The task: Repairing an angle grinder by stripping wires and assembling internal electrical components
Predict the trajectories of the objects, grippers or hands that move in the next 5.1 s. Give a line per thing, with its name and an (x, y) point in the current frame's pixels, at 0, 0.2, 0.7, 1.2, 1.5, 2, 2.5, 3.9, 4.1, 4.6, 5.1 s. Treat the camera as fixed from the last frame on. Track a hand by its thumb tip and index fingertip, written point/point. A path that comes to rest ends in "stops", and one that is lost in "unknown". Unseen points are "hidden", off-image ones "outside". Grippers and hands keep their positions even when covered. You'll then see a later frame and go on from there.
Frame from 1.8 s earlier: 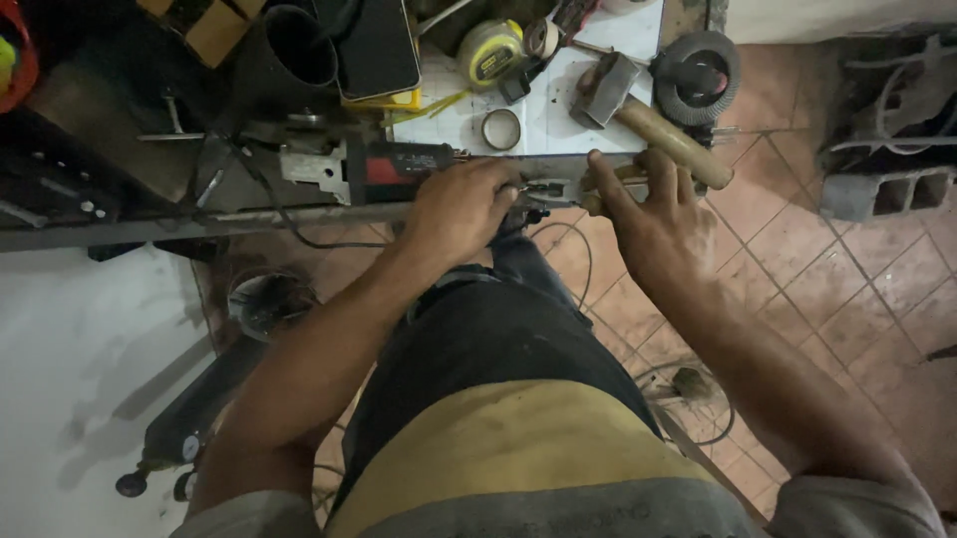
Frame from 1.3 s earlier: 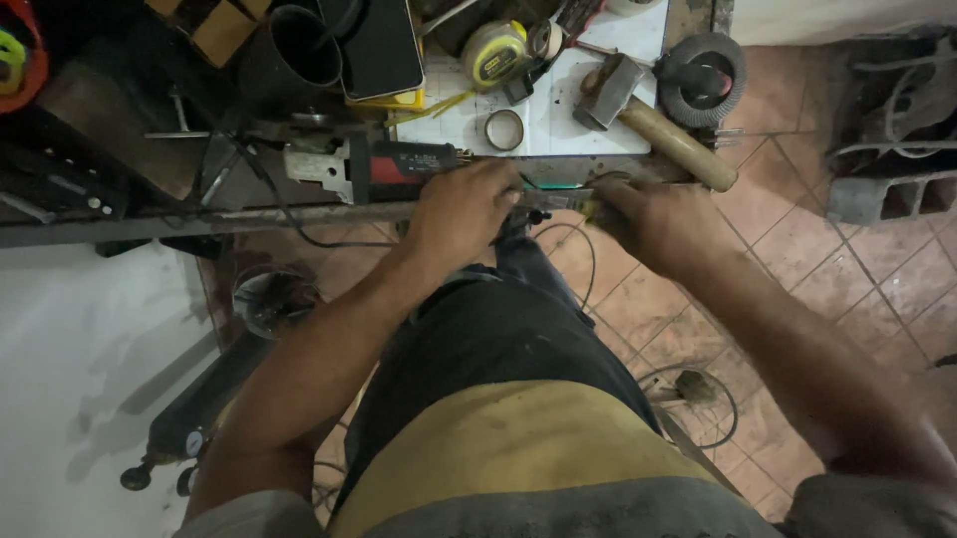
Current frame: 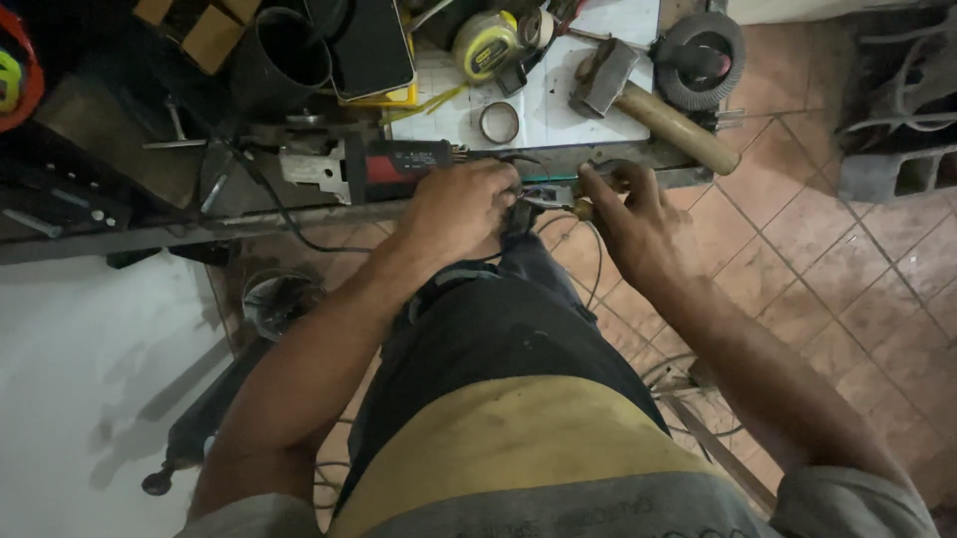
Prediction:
yellow-handled pliers: (580, 202) (578, 201) (587, 207) (594, 215) (595, 208) (607, 221) (578, 209) (654, 53) stops
green pencil: (556, 176) (556, 176) (556, 176) (545, 150) stops
left hand: (512, 192)/(514, 173) (516, 204)/(515, 191) (522, 196)/(510, 192) (524, 188)/(501, 214) (523, 188)/(514, 189) (517, 198)/(513, 175) (522, 196)/(507, 194) (509, 185)/(505, 177) (527, 178)/(510, 191) (517, 180)/(507, 182) (521, 183)/(502, 192)
right hand: (586, 206)/(581, 164) (586, 206)/(578, 168) (585, 228)/(616, 211) (598, 215)/(604, 226) (603, 211)/(604, 226) (609, 256)/(592, 209) (585, 221)/(584, 182) (604, 137)/(599, 100) (526, 195)/(541, 177) (532, 177)/(533, 177) (529, 190)/(532, 180)

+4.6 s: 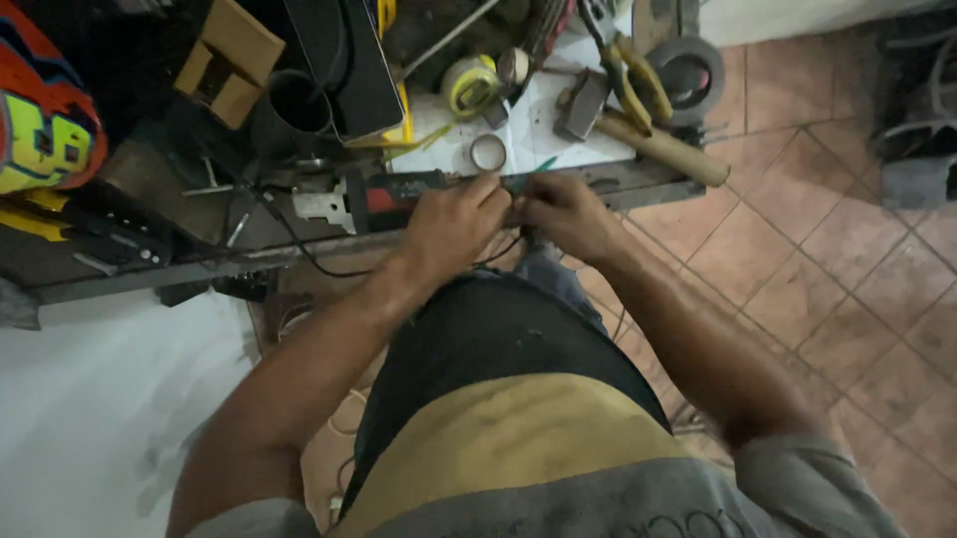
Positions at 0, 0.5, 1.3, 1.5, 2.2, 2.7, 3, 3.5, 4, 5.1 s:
roll of black electrical tape: (487, 152) (487, 152) (498, 153) (468, 157) (598, 205) (635, 273) (665, 341) (800, 531) outside outside
red utility knife: (550, 30) (550, 30) (550, 30) (550, 30) (691, 99) (791, 148) (794, 370) outside outside outside
black power cord with wires: (341, 273) (346, 277) (513, 223) stops
left hand: (502, 205)/(493, 207) (506, 208)/(488, 217) (488, 172)/(490, 145) (457, 171)/(469, 170) (612, 236)/(607, 201) (647, 299)/(631, 294) (674, 373)/(640, 360) outside/(781, 525) (831, 528)/outside outside
right hand: (519, 201)/(521, 201) (514, 213)/(518, 204) (574, 189)/(580, 177) (592, 184)/(599, 174) (551, 11)/(546, 6) (710, 161)/(725, 86) (701, 353)/(721, 309) (816, 489)/(824, 461) outside outside

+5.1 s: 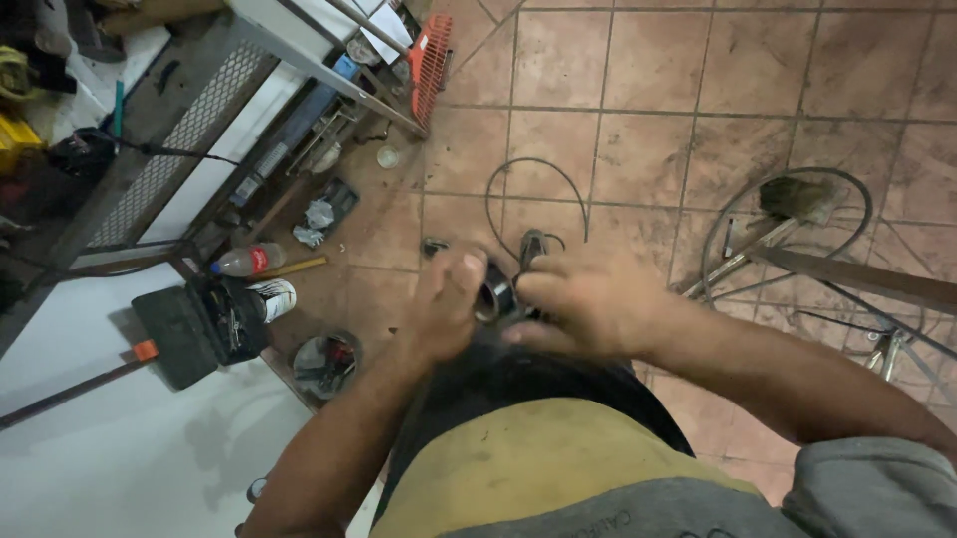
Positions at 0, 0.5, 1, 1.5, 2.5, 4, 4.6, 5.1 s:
roll of black electrical tape: (490, 294) (503, 288) (509, 282) (509, 266) (450, 193) (261, 251) (192, 259) (76, 258)
red utility knife: (535, 291) (545, 279) (559, 274) (547, 265) (570, 271) (279, 252) (259, 271) (198, 287)
left hand: (477, 270)/(486, 248) (495, 247)/(504, 255) (505, 239)/(523, 249) (512, 276)/(517, 238) (455, 161)/(476, 180) (106, 301)/(140, 297) (48, 314)/(88, 322) outside/(11, 340)
right hand: (506, 343)/(542, 309) (524, 311)/(560, 284) (526, 322)/(563, 259) (528, 285)/(522, 261) (488, 301)/(487, 296) (201, 265)/(218, 227) (175, 264)/(189, 240) (122, 314)/(100, 275)

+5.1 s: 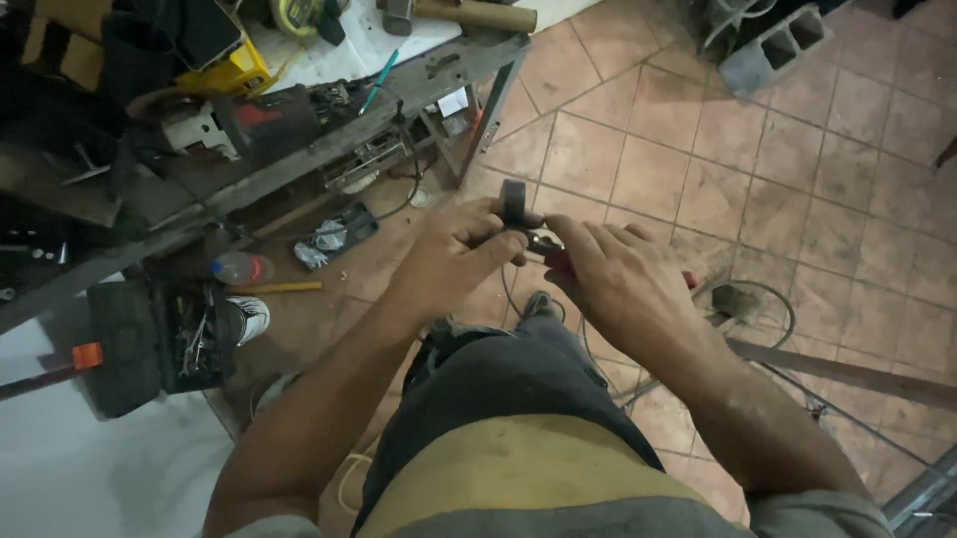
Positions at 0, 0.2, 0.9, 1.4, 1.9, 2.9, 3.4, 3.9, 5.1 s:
roll of black electrical tape: (513, 202) (520, 208) (448, 103) (407, 68) outside stops
red utility knife: (576, 259) (563, 252) (519, 136) outside outside stops
strip of black tape: hidden hidden hidden hidden outside (305, 73) (365, 93) (387, 124) (375, 119)
black power cord with wires: (407, 194) (407, 194) (407, 194) (407, 194) (407, 194) (407, 194) (407, 194) (215, 202) (346, 202)
left hand: (533, 227)/(520, 263) (542, 245)/(511, 271) (477, 98)/(454, 49) (429, 26)/(426, 65) outside (343, 86)/outside (360, 47)/(366, 42) (368, 78)/(372, 77) (371, 95)/(383, 92)
right hand: (548, 266)/(552, 223) (539, 268)/(549, 234) (511, 120)/(497, 96) outside outside (369, 78)/(362, 76) (385, 128)/(387, 119) (380, 125)/(383, 131) (369, 107)/(373, 119)

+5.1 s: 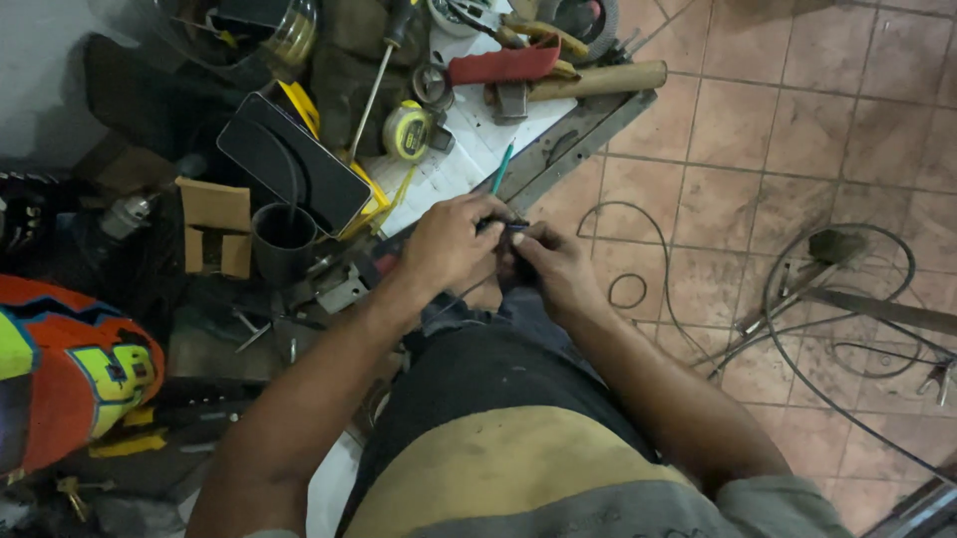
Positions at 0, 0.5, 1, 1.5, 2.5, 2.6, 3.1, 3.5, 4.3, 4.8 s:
strip of black tape: (508, 242) (500, 253) (496, 248) (490, 230) (489, 224) (489, 227) (479, 250) (493, 215) (498, 208) (490, 212)
black power cord with wires: (467, 291) (474, 289) (472, 291) (551, 297) (561, 296) (560, 290) (559, 276) (520, 254) (532, 255) (536, 254)
left hand: (502, 220)/(509, 206) (494, 224)/(495, 220) (485, 233)/(490, 227) (479, 212)/(493, 201) (491, 216)/(467, 210) (493, 202)/(463, 217) (484, 220)/(483, 219) (475, 214)/(487, 203) (485, 218)/(474, 197) (492, 227)/(473, 201)
right hand: (503, 234)/(506, 241) (545, 232)/(526, 210) (505, 227)/(496, 220) (507, 225)/(495, 223) (511, 215)/(510, 221) (513, 217)/(512, 234) (512, 209)/(502, 212) (508, 226)/(503, 215) (514, 202)/(502, 203) (510, 199)/(492, 198)

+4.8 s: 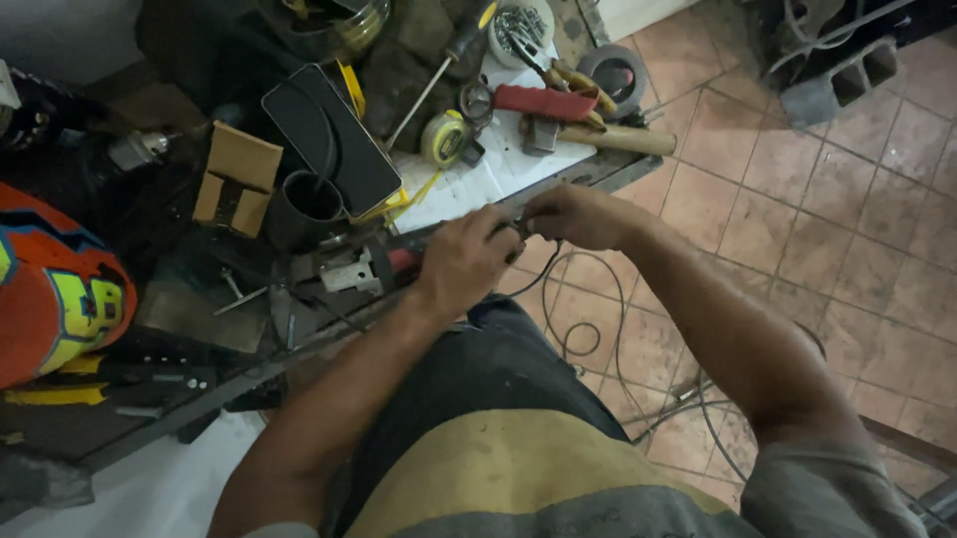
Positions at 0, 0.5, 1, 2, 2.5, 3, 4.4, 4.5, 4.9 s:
black power cord with wires: (535, 279) (531, 285) (529, 280) (531, 285) (518, 268) stops
left hand: (512, 243)/(504, 214) (502, 227)/(504, 212) (510, 262)/(497, 232) (500, 227)/(506, 212) (497, 242)/(502, 190) (514, 227)/(519, 208) (510, 237)/(496, 217) (514, 237)/(495, 208) (510, 237)/(512, 239)
right hand: (532, 221)/(513, 217) (519, 237)/(519, 228) (537, 234)/(521, 238) (519, 245)/(538, 233) (526, 240)/(521, 230) (525, 225)/(525, 244) (518, 233)/(534, 231) (520, 239)/(531, 231) (518, 239)/(521, 230)

